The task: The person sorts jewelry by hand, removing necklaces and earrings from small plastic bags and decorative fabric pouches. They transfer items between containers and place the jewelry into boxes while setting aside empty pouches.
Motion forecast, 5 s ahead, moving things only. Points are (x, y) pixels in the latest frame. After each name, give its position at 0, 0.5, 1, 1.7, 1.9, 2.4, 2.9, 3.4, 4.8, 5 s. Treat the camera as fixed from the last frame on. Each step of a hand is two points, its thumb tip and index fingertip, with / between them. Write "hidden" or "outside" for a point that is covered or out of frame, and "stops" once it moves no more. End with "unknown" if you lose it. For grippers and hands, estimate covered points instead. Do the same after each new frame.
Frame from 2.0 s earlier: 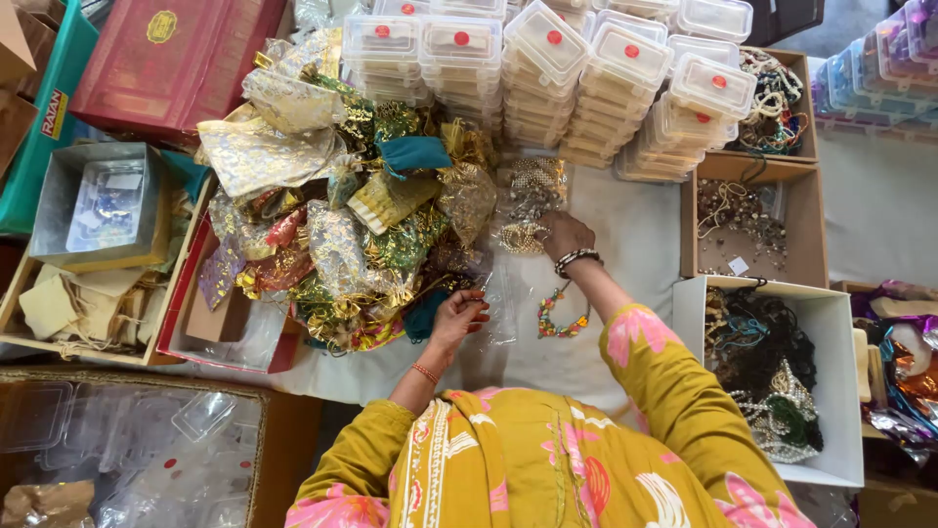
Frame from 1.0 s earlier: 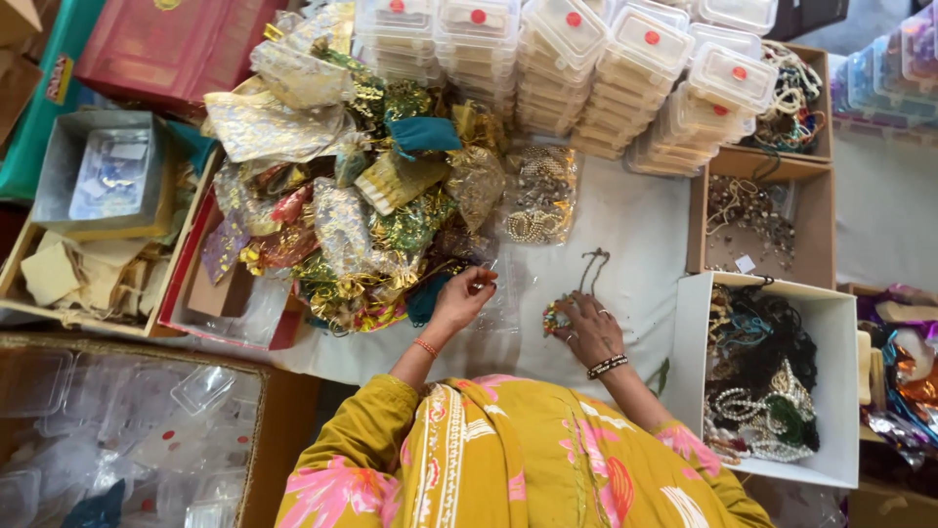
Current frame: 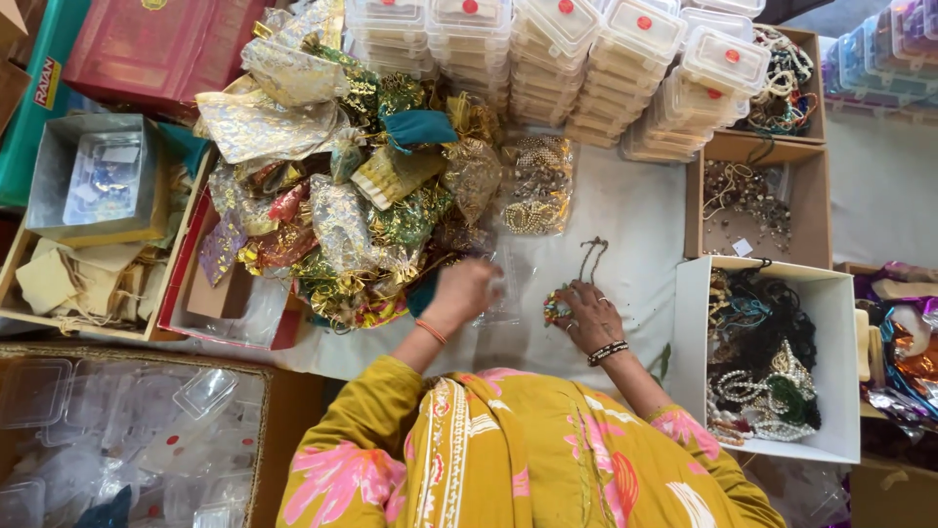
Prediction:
multicolored bead necklace: (561, 304) (562, 307) (559, 309) (582, 301) stops
small clear plastic bag: (503, 290) (496, 286) (495, 285) (507, 270) (511, 280) (515, 271) (518, 282) (507, 278) (540, 286) (543, 278)
left hand: (498, 291)/(498, 277) (469, 297)/(470, 299) (469, 292)/(466, 284) (511, 310)/(509, 295) (496, 291)/(492, 279) (504, 281)/(499, 280) (517, 294)/(505, 273) (478, 266)/(473, 251) (495, 272)/(451, 235) (545, 308)/(530, 271)
right hand: (559, 324)/(559, 294) (559, 323)/(558, 294) (551, 308)/(556, 288) (516, 285)/(509, 284) (537, 276)/(532, 274) (535, 275)/(540, 272) (532, 286)/(523, 286) (555, 285)/(546, 288) (560, 271)/(557, 277) (547, 275)/(547, 286)

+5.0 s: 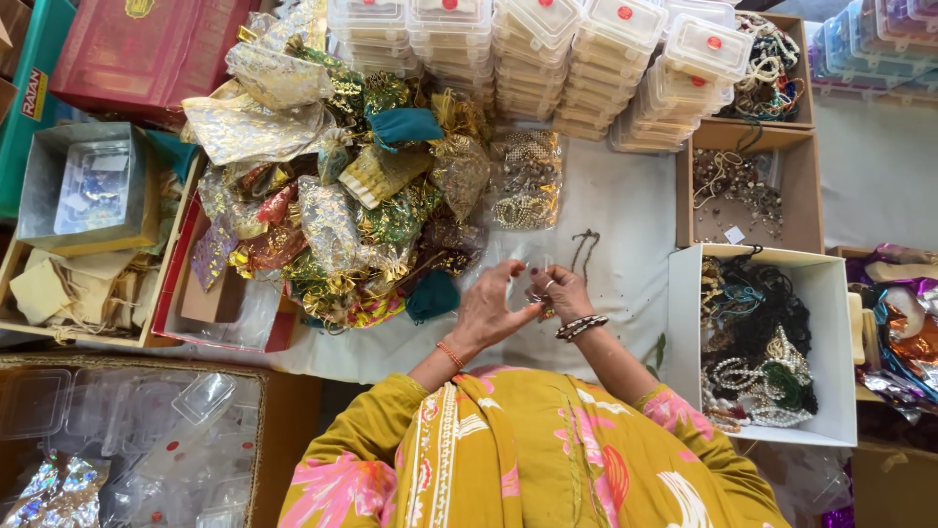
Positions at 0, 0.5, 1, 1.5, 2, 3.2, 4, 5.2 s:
multicolored bead necklace: (551, 302) (551, 302) (554, 294) (562, 290) (564, 254) (511, 277) (521, 278) hidden
small clear plastic bag: (533, 273) (505, 271) (510, 272) (512, 270) (513, 271) (507, 272) (512, 277) (522, 273)
left hand: (534, 302)/(518, 265) (485, 275)/(487, 271) (491, 273)/(498, 258) (491, 281)/(503, 262) (522, 293)/(510, 264) (505, 293)/(513, 254) (521, 299)/(530, 261) (505, 294)/(518, 247)
right hand: (537, 270)/(537, 280) (564, 247)/(575, 232) (536, 319)/(537, 282) (554, 301)/(560, 292) (556, 257)/(561, 252) (529, 282)/(527, 262) (538, 269)/(541, 260) (546, 270)/(538, 259)

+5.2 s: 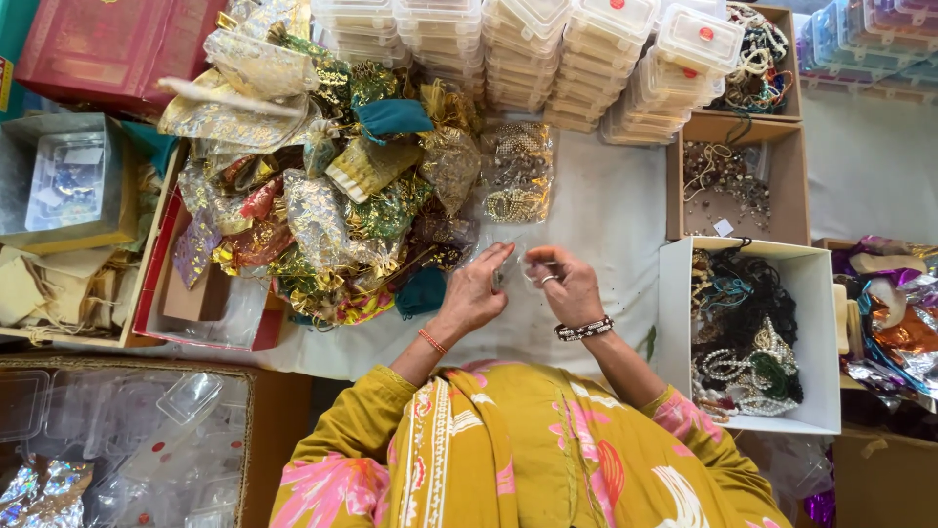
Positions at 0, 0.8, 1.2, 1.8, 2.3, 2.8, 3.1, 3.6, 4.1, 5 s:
multicolored bead necklace: hidden (524, 287) (512, 288) (511, 298) (507, 297) (501, 281) (501, 282) (512, 313) (512, 274) (529, 232)
small clear plastic bag: (514, 270) (539, 247) (530, 258) (526, 265) (516, 286) (510, 283) (507, 280) (515, 295) (496, 264) (517, 225)
left hand: (498, 291)/(510, 244) (512, 291)/(523, 269) (498, 269)/(509, 263) (504, 282)/(515, 269) (499, 279)/(510, 276) (487, 269)/(487, 270) (475, 271)/(491, 274) (509, 298)/(511, 279) (502, 280)/(507, 273) (465, 286)/(467, 277)
right hand: (538, 266)/(530, 256) (565, 248)/(552, 252) (558, 255)/(539, 255) (541, 275)/(529, 266) (546, 278)/(538, 272) (546, 284)/(526, 268) (545, 280)/(534, 268) (536, 284)/(526, 284) (533, 275)/(525, 262) (534, 228)/(529, 214)

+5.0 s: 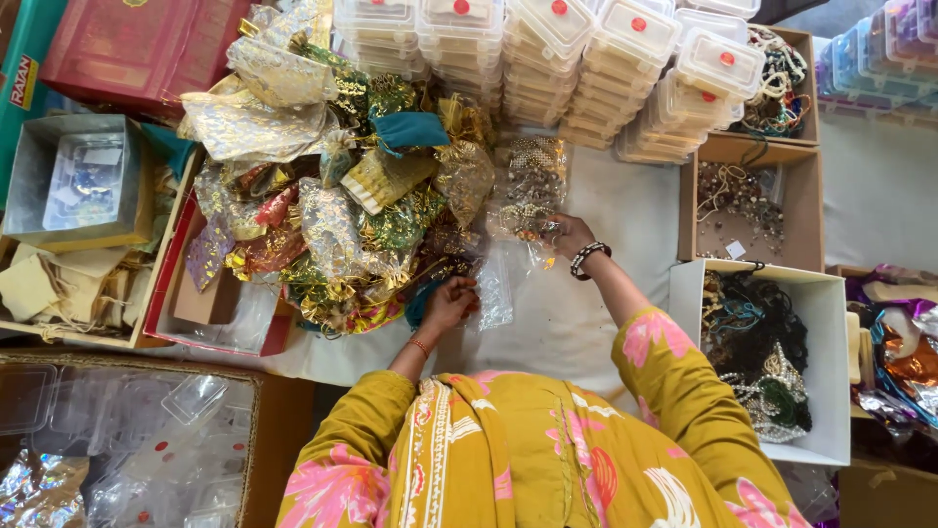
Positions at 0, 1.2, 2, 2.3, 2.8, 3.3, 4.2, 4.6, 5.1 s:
multicolored bead necklace: (539, 242) (528, 219) stops
small clear plastic bag: (528, 235) (524, 212) stops
white and gold drawstring pouch: (252, 125) (252, 125) (252, 125) (252, 125) (246, 122) (390, 178) (499, 317) (519, 282) (509, 293)
left hand: (473, 292)/(475, 283) (479, 280)/(482, 268) (408, 222)/(412, 204) (312, 186)/(310, 177) (245, 149)/(242, 138) (441, 248)/(444, 244) (492, 295)/(497, 280) (493, 270)/(491, 275) (497, 300)/(500, 290)
right hand: (545, 238)/(539, 223) (578, 271)/(582, 268) (586, 313)/(594, 299) (585, 313)/(592, 297) (584, 314)/(591, 298) (539, 296)/(540, 288) (523, 334)/(511, 325) (556, 300)/(574, 289) (508, 309)/(503, 305)

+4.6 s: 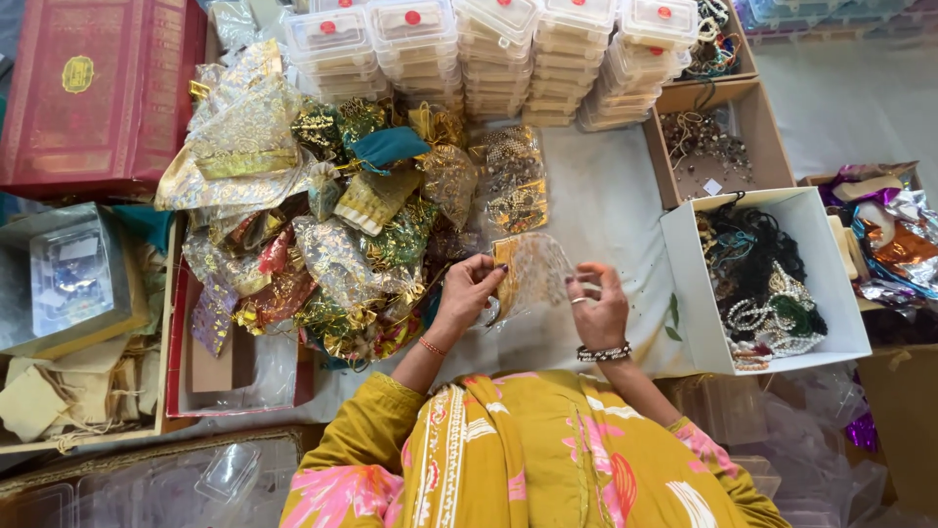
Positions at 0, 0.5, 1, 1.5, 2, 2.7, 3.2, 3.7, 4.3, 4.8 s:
white and gold drawstring pouch: (531, 273) (522, 285) (514, 288) (509, 273) (487, 271) (489, 270) (496, 280) (495, 268) (473, 259) (481, 252)
left hand: (502, 269)/(501, 275) (514, 297)/(513, 286) (498, 286)/(500, 278) (521, 305)/(513, 265) (514, 299)/(513, 270) (520, 302)/(512, 268) (510, 298)/(508, 276) (467, 278)/(481, 270) (470, 290)/(479, 268) (474, 280)/(484, 261)
right hand: (572, 279)/(585, 265) (526, 302)/(519, 300) (524, 297)/(514, 297) (528, 292)/(522, 293) (528, 288)/(523, 293) (526, 293)/(520, 293) (523, 290)/(517, 293) (534, 287)/(527, 291) (528, 227)/(518, 207) (523, 242)/(522, 224)

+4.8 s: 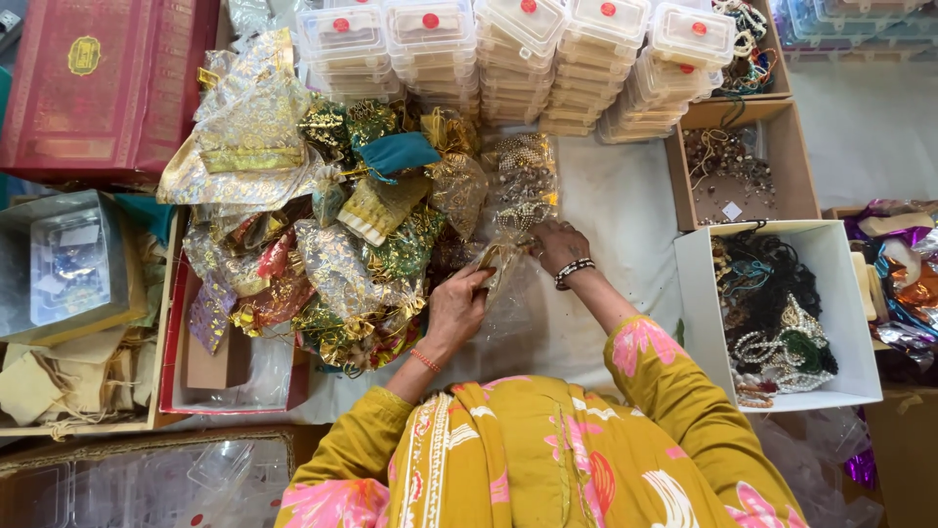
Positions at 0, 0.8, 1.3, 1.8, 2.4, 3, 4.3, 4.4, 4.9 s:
multicolored bead necklace: (528, 235) (557, 258) (546, 284) (542, 308) hidden hidden hidden hidden hidden
small clear plastic bag: (523, 227) (551, 253) (542, 279) (538, 304) hidden hidden hidden hidden hidden
white and gold drawstring pouch: (491, 264) (519, 233) (504, 239) (506, 254) (494, 253) (524, 284) (523, 266) (524, 266) (516, 267)
left hand: (481, 290)/(493, 271) (523, 266)/(506, 251) (511, 277)/(516, 238) (532, 318)/(527, 255) (527, 305)/(543, 254) (508, 287)/(520, 245) (489, 278)/(488, 276) stops
right hand: (534, 251)/(534, 233) (565, 267)/(561, 246) (544, 291)/(540, 268) (545, 311)/(540, 300) (544, 282)/(537, 254) (553, 272)/(544, 257) (573, 268)/(577, 249) (574, 259)/(574, 255) (556, 267)/(559, 249)

